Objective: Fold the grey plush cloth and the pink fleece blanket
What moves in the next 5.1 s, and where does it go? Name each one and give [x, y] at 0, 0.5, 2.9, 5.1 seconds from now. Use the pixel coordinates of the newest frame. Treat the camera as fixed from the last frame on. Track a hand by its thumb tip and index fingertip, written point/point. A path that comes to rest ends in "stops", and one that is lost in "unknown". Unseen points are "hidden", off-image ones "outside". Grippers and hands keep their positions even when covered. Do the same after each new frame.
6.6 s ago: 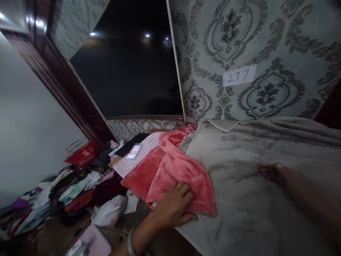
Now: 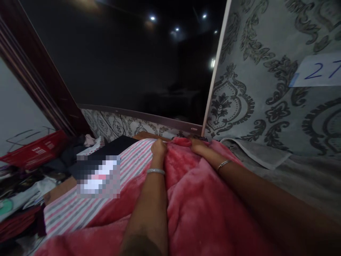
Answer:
pink fleece blanket: [194, 199] [187, 210] [163, 173] hidden
left hand: [163, 143]/[162, 143] [161, 153]/[156, 156] [154, 135]/[154, 134] unknown
right hand: [190, 146]/[186, 139] [190, 159]/[183, 156] [280, 214]/[258, 208] [276, 213]/[254, 209]

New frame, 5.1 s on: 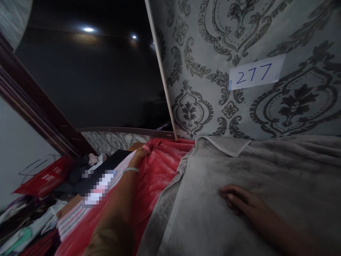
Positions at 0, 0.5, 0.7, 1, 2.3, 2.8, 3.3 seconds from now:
pink fleece blanket: hidden hidden [146, 183] [143, 185] hidden [113, 226] [128, 214]
right hand: [225, 194]/[219, 195] [225, 195]/[220, 195] [225, 195]/[220, 195] [225, 197]/[221, 195] outside outside outside

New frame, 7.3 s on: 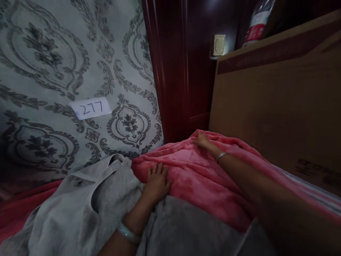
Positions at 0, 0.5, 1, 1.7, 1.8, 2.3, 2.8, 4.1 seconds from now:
pink fleece blanket: hidden [188, 175] [195, 172] [224, 178] [226, 175] [217, 171] [230, 179] [235, 181]
left hand: [170, 181]/[168, 169] [172, 182]/[167, 168] [175, 180]/[167, 166] [192, 181]/[190, 180] [214, 189]/[208, 179] [240, 217]/[237, 191] [244, 200]/[236, 202] [249, 203]/[239, 202]

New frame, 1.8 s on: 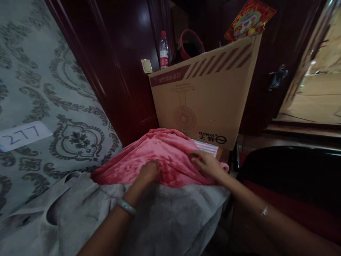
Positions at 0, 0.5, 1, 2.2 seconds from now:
left hand: [158, 170]/[157, 165] [174, 179]/[173, 166] [169, 167]/[170, 171] [170, 168]/[170, 170]
right hand: [192, 160]/[187, 156] [205, 149]/[203, 151] [186, 155]/[182, 154] [191, 206]/[172, 185]

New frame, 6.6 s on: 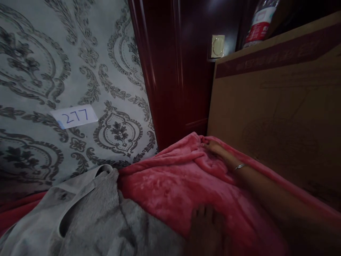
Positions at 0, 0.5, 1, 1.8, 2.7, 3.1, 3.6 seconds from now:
pink fleece blanket: hidden [187, 182] [194, 184] [206, 187] [207, 184] stops
left hand: [228, 242]/[226, 221] [229, 245]/[227, 221] [227, 239]/[226, 217] [222, 227]/[223, 212] [221, 223]/[221, 209] stops

